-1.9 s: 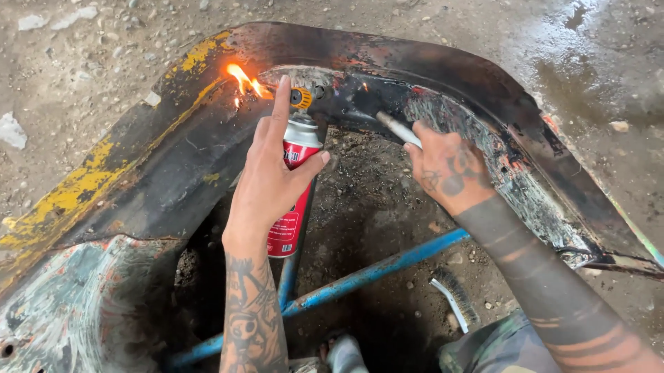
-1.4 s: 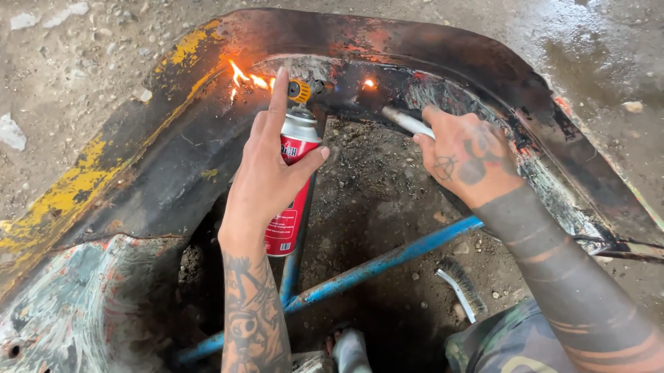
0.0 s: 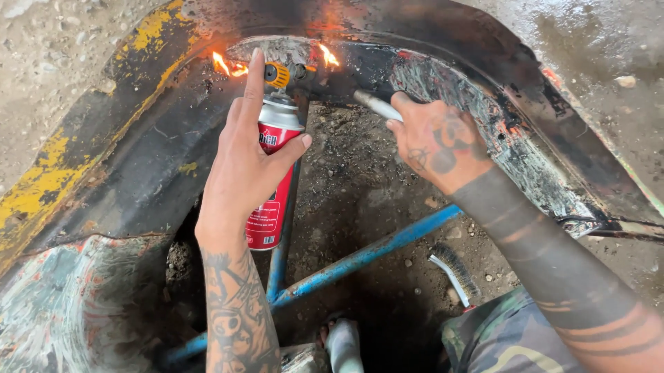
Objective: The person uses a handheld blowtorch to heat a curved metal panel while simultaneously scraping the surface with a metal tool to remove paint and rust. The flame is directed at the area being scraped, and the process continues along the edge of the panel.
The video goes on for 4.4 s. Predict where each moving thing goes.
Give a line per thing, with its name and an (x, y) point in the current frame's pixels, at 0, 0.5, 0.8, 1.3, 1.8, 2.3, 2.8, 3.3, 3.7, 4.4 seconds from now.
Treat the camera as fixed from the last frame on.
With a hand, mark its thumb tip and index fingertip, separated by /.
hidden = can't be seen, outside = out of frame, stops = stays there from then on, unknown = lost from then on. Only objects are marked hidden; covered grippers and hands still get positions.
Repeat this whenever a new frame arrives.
red butane canister blowtorch: (272, 155) (267, 158) (270, 161) (261, 157) (257, 161) (259, 164) (248, 160) (253, 165) (255, 161) (270, 161)
metal scraper with pale handle: (378, 106) (375, 109) (369, 108) (363, 117) (371, 108) (354, 103) (381, 110) (357, 108) (350, 104) (389, 105)
left hand: (305, 136)/(256, 51) (300, 138)/(249, 50) (303, 139)/(255, 50) (292, 135)/(237, 49) (290, 139)/(231, 49) (293, 139)/(236, 49) (281, 138)/(221, 47) (287, 145)/(233, 54) (288, 142)/(236, 57) (303, 140)/(255, 54)
right hand: (395, 123)/(405, 118) (391, 124)/(401, 120) (384, 126)/(389, 108) (379, 133)/(386, 124) (383, 126)/(393, 119) (371, 121)/(381, 113) (398, 126)/(407, 125) (373, 129)/(380, 114) (365, 124)/(373, 105) (406, 124)/(417, 117)

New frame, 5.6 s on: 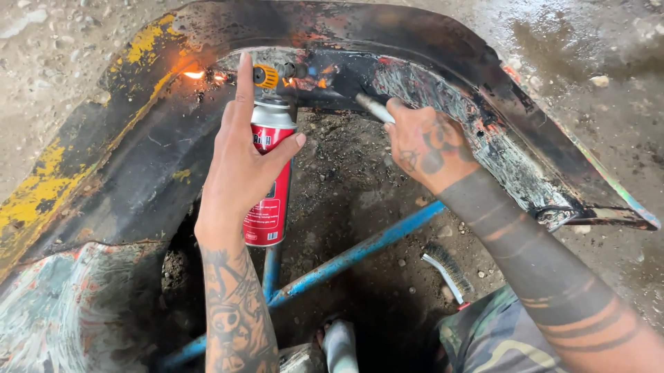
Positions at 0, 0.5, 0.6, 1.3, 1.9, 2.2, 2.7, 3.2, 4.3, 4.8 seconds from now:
red butane canister blowtorch: (269, 154) (270, 149) (268, 151) (266, 149) (261, 152) (257, 151) (258, 153) (252, 151) (229, 156) (218, 152)
metal scraper with pale handle: (375, 108) (373, 106) (371, 111) (359, 97) (338, 89) (343, 95) (355, 104) (359, 98) (334, 93) (312, 91)
left hand: (297, 133)/(240, 55) (300, 130)/(244, 53) (299, 128)/(242, 53) (295, 128)/(237, 52) (289, 131)/(230, 53) (286, 130)/(227, 53) (287, 133)/(229, 52) (280, 129)/(218, 52) (256, 133)/(192, 61) (244, 130)/(168, 60)
right hand: (390, 128)/(397, 124) (389, 121)/(396, 114) (388, 122)/(397, 121) (375, 112)/(384, 111) (354, 105)/(363, 101) (359, 110)/(369, 110) (368, 117)/(375, 114) (369, 107)/(378, 112) (345, 103)/(358, 97) (331, 103)/(341, 95)

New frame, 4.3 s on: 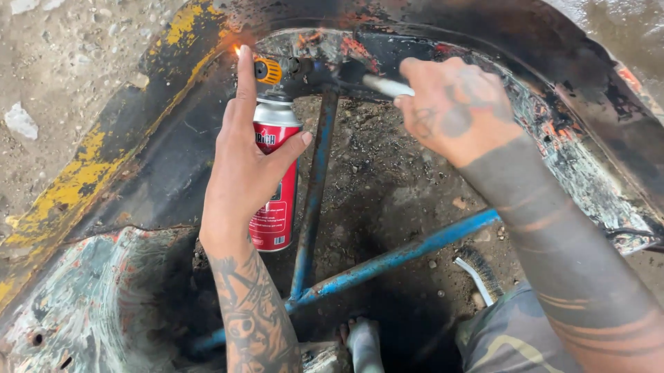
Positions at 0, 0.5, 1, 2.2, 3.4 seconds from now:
red butane canister blowtorch: (273, 154) (262, 150) (272, 149) (242, 149) (204, 163)
metal scraper with pale handle: (386, 86) (362, 82) (369, 87) (333, 78) (311, 78)
left hand: (303, 131)/(242, 49) (290, 127)/(216, 47) (303, 126)/(237, 50) (268, 126)/(187, 51) (231, 138)/(124, 58)
right hand: (398, 98)/(413, 91) (381, 97)/(393, 89) (390, 101)/(402, 88) (350, 90)/(357, 77) (326, 86)/(339, 79)

